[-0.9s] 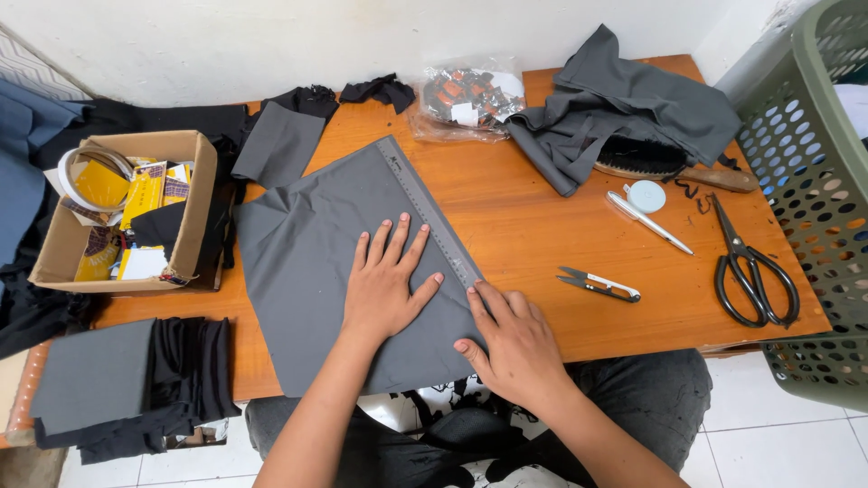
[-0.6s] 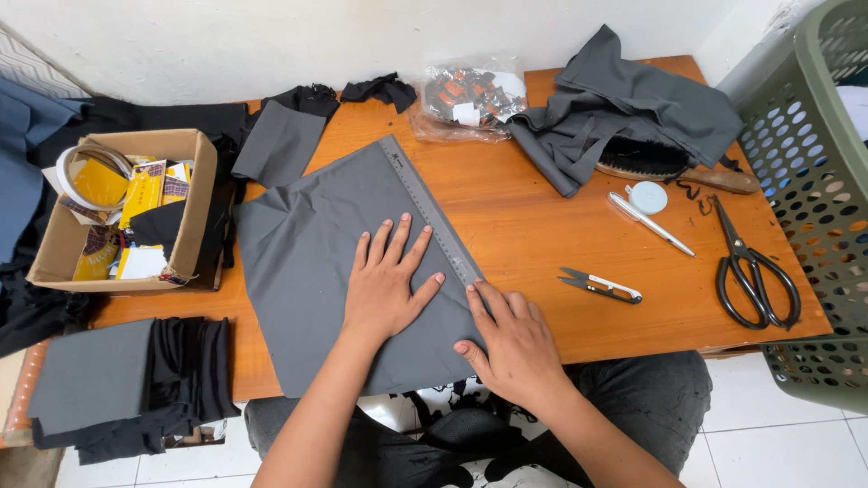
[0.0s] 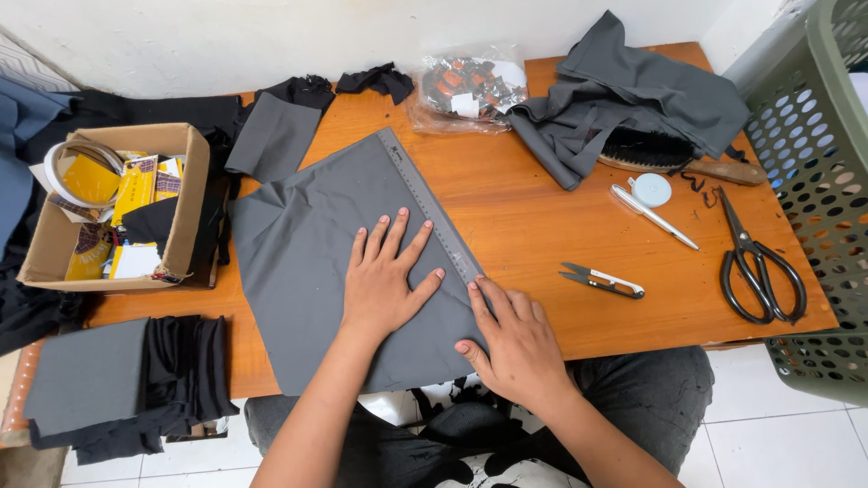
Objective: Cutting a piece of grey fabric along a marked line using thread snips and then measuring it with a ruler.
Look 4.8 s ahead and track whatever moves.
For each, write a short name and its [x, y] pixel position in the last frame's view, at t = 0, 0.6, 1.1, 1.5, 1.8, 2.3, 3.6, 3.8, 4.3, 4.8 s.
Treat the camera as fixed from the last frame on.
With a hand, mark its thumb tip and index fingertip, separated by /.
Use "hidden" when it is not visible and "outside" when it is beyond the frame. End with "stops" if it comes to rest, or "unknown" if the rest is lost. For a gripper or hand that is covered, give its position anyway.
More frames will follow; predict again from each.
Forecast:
right hand: [457, 341]/[472, 289] [461, 337]/[473, 289] [463, 337]/[476, 287] [463, 337]/[475, 286] [462, 337]/[475, 286] [493, 312]/[503, 294] [491, 310]/[487, 281] [488, 310]/[477, 285] stops

